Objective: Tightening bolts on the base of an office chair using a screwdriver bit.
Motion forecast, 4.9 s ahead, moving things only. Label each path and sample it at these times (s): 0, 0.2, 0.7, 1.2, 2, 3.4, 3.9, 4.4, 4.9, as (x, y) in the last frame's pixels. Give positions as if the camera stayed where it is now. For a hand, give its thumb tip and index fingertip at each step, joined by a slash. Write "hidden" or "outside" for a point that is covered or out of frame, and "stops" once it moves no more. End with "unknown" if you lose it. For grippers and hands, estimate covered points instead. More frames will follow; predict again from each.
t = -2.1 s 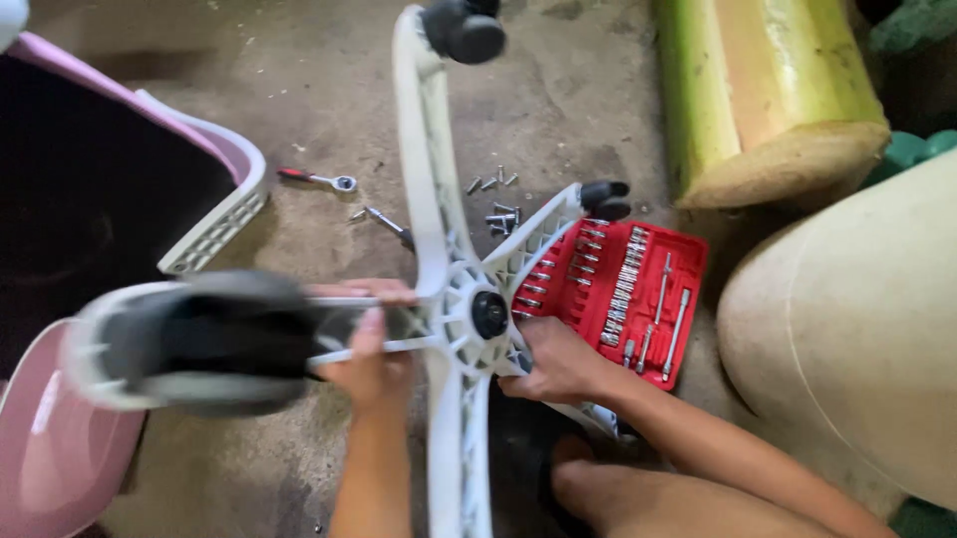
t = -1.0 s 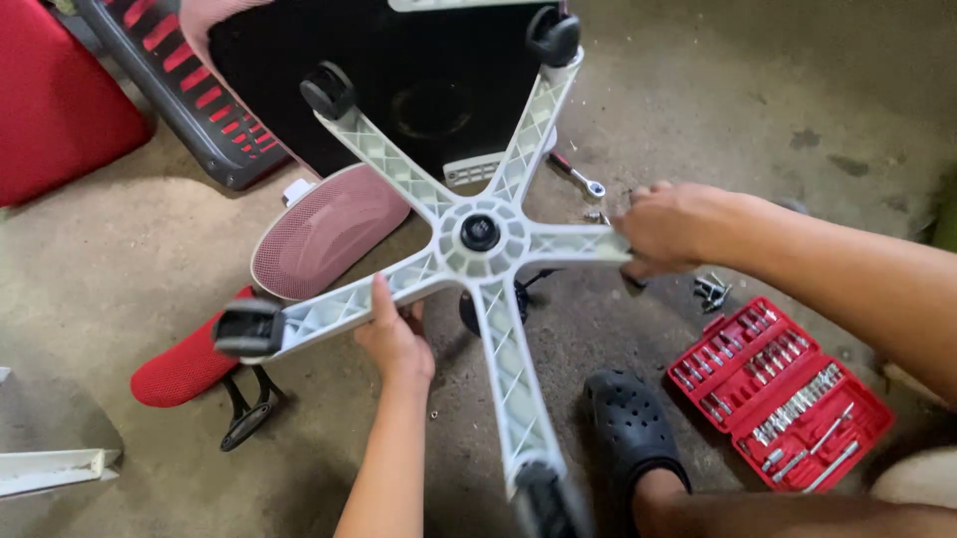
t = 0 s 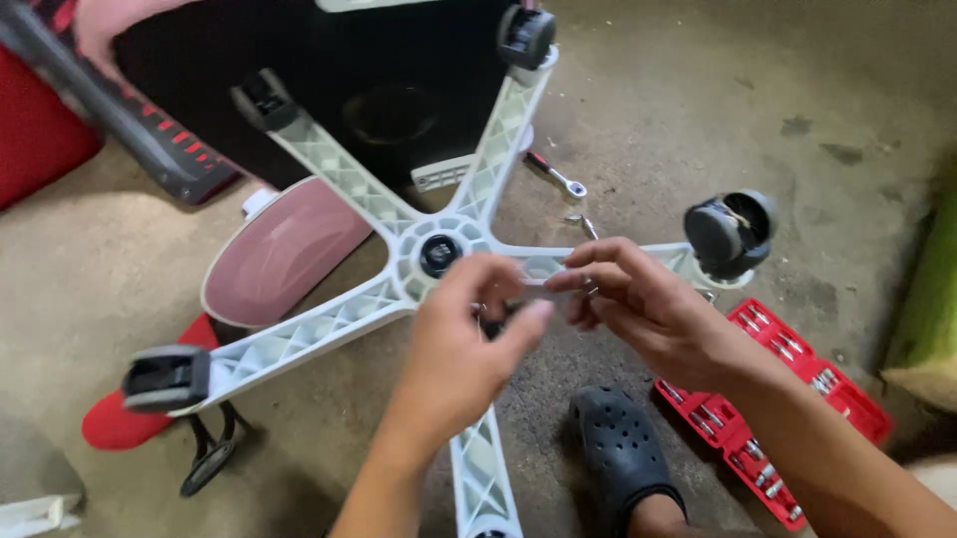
silver screwdriver bit socket: (576, 288) (609, 335) hidden hidden (745, 356) hidden hidden (459, 225) (460, 255)
left hand: (536, 308)/(516, 287) (595, 361)/(597, 331) (643, 372)/(645, 361) (637, 350)/(640, 337) (689, 330)/(684, 327) (698, 401)/(696, 397) (424, 213)/(410, 204) (433, 276)/(428, 238) (447, 281)/(443, 248)
right hand: (592, 298)/(568, 268) (617, 345)/(601, 305) (657, 391)/(652, 392) (696, 352)/(702, 341) (768, 337)/(767, 337) (739, 363)/(738, 353) (651, 297)/(642, 285) (467, 234)/(462, 216) (470, 264)/(488, 262)

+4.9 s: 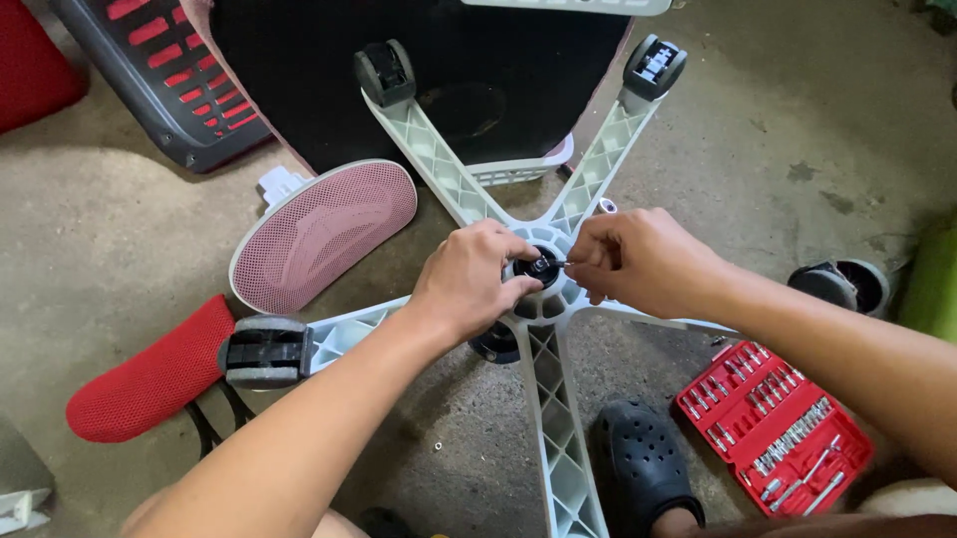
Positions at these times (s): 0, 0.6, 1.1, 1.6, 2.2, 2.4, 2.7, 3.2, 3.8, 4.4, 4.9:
silver screwdriver bit socket: (559, 265) (561, 272) (562, 269) (565, 267) (560, 268) (559, 269) (552, 272) (540, 224) (549, 232) (588, 225) (619, 218)
left hand: (538, 287)/(535, 256) (541, 284)/(532, 261) (535, 280)/(528, 259) (539, 281)/(529, 261) (537, 282)/(529, 259) (527, 290)/(525, 262) (518, 288)/(519, 252) (526, 303)/(500, 239) (510, 281)/(510, 232) (529, 239)/(527, 244) (503, 252)/(504, 243)
right hand: (571, 274)/(585, 275) (568, 284)/(588, 293) (573, 279)/(585, 284) (575, 276)/(587, 273) (552, 288)/(576, 290) (564, 279)/(590, 283) (560, 278)/(583, 276) (544, 234)/(527, 229) (556, 254)/(549, 236) (533, 249)/(540, 207) (577, 230)/(581, 219)

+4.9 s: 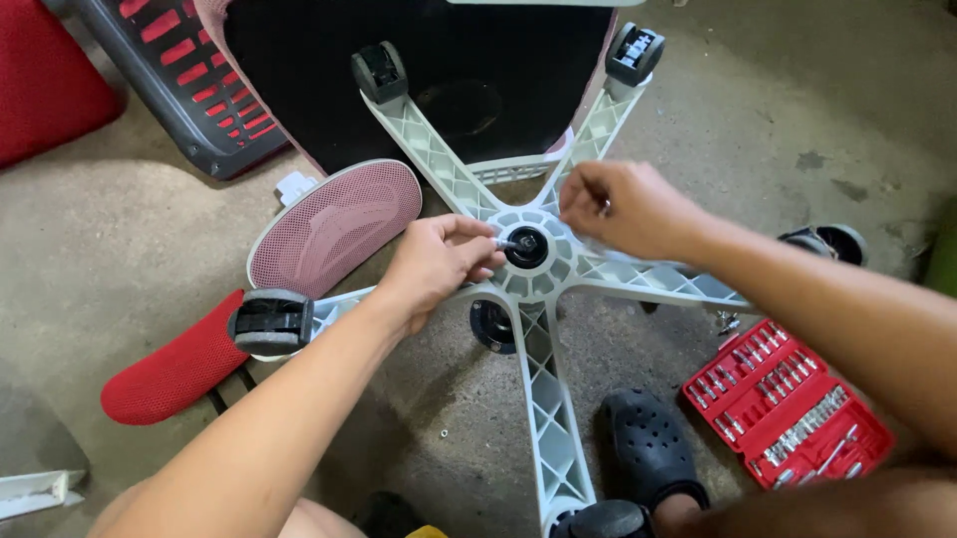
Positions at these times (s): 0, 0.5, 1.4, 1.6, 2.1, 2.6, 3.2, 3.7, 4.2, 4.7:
silver screwdriver bit socket: (604, 208) (590, 252) hidden hidden hidden hidden hidden hidden hidden hidden
silver screwdriver bit socket: (507, 245) (504, 251) (500, 246) (503, 244) (506, 237) (500, 229) (501, 240) (518, 253) (514, 251) (536, 241)
left hand: (493, 243)/(496, 235) (495, 255)/(492, 255) (488, 253)/(503, 241) (478, 249)/(502, 234) (479, 239)/(502, 226) (472, 225)/(503, 214) (497, 243)/(499, 234) (540, 268)/(517, 265) (514, 238)/(515, 267) (495, 247)/(494, 215)
right hand: (564, 220)/(568, 210) (550, 270)/(549, 244) (538, 280)/(535, 234) (540, 278)/(537, 233) (540, 279)/(537, 241) (540, 278)/(536, 237) (541, 277)/(538, 235) (537, 277)/(537, 230) (520, 279)/(535, 238) (545, 256)/(533, 230)

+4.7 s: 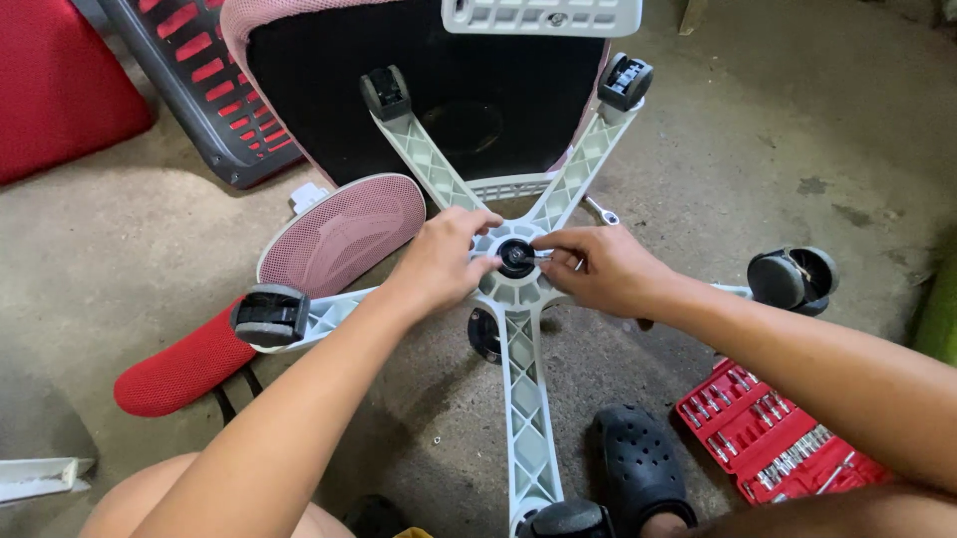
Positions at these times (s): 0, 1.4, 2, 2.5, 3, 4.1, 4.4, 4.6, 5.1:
silver screwdriver bit socket: (541, 257) (490, 273) (530, 269) (518, 246) (511, 264) hidden hidden (533, 260) (531, 260)
left hand: (501, 262)/(501, 231) (491, 278)/(479, 227) (494, 277)/(475, 228) (494, 277)/(483, 235) stops
right hand: (549, 272)/(538, 247) (485, 292)/(491, 272) (538, 280)/(555, 268) (517, 232)/(514, 223) (505, 296)/(505, 286) (478, 260)/(481, 253) (514, 291)/(502, 272) (540, 275)/(534, 257) (512, 225)/(507, 217)

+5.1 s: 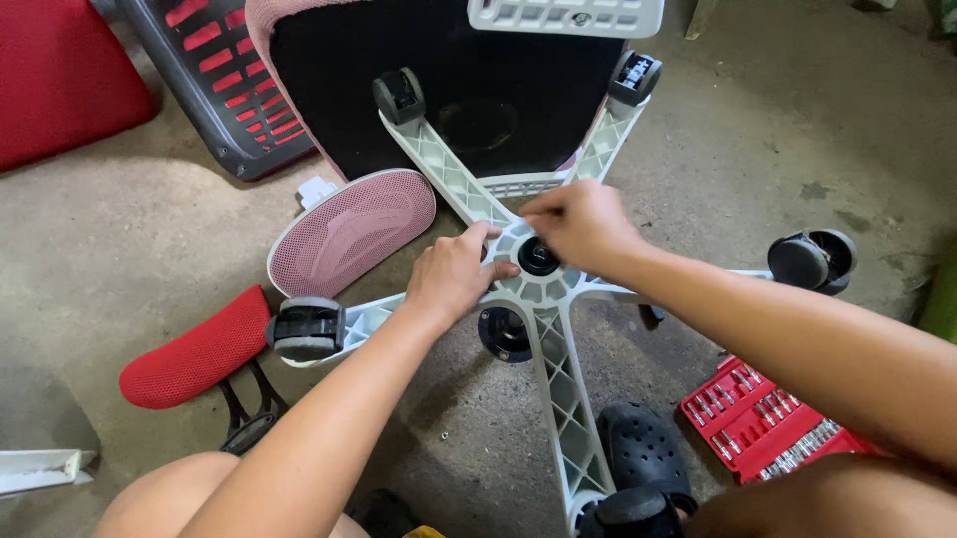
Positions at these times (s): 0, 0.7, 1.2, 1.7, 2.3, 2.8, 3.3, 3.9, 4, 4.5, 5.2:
white five-legged chair base with casters: (538, 260) (536, 256) (539, 259) (539, 263) (545, 259) (571, 239) (574, 233) (566, 251) (567, 253) (567, 262) (557, 265)
silver screwdriver bit socket: (553, 256) (551, 256) (547, 238) hidden hidden (586, 227) hidden hidden hidden (593, 259) (554, 229)
left hand: (520, 272)/(495, 231) (522, 270)/(496, 231) (522, 271)/(499, 234) (519, 267)/(500, 232) (538, 307)/(500, 233) (510, 288)/(529, 218) (522, 291)/(532, 218) (510, 302)/(521, 219) (513, 306)/(525, 219) (509, 303)/(529, 229) (507, 307)/(517, 228)
right hand: (532, 221)/(526, 214) (565, 276)/(556, 254) (550, 214)/(544, 206) (529, 284)/(525, 266) (562, 274)/(571, 240) (598, 232)/(591, 214) (580, 205)/(597, 211) (551, 230)/(550, 221) (551, 247)/(544, 236) (602, 281)/(596, 262) (547, 245)/(548, 221)

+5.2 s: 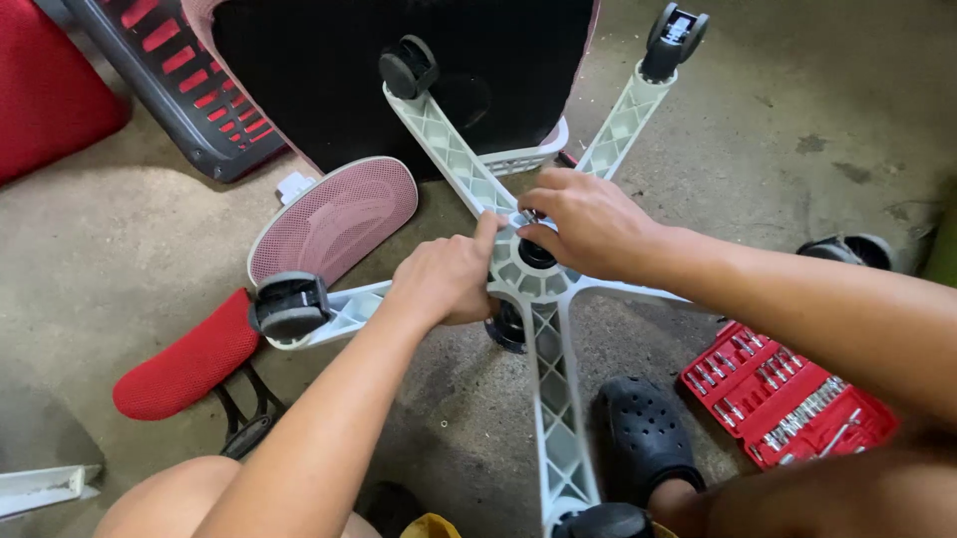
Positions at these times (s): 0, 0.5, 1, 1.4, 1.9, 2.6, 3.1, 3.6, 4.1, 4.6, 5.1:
silver screwdriver bit socket: (531, 217) (539, 234) (548, 251) (552, 252) (540, 244) (521, 231) (526, 241) (529, 237) (527, 235) (522, 233) (528, 245)
left hand: (489, 302)/(494, 218) (482, 307)/(484, 222) (474, 306)/(485, 224) (471, 307)/(484, 225) (488, 311)/(487, 234) (423, 342)/(420, 303) (423, 344)/(416, 303) (428, 338)/(419, 297) (428, 339)/(417, 300) (438, 338)/(444, 278) (340, 313)/(366, 293)
right hand: (525, 234)/(525, 208) (522, 288)/(504, 285) (562, 284)/(565, 265) (567, 256)/(582, 232) (526, 219)/(545, 220) (539, 235)/(517, 213) (512, 214)/(513, 218) (513, 214)/(514, 230) (514, 213)/(515, 229) (510, 216)/(511, 223) (526, 220)/(537, 216)

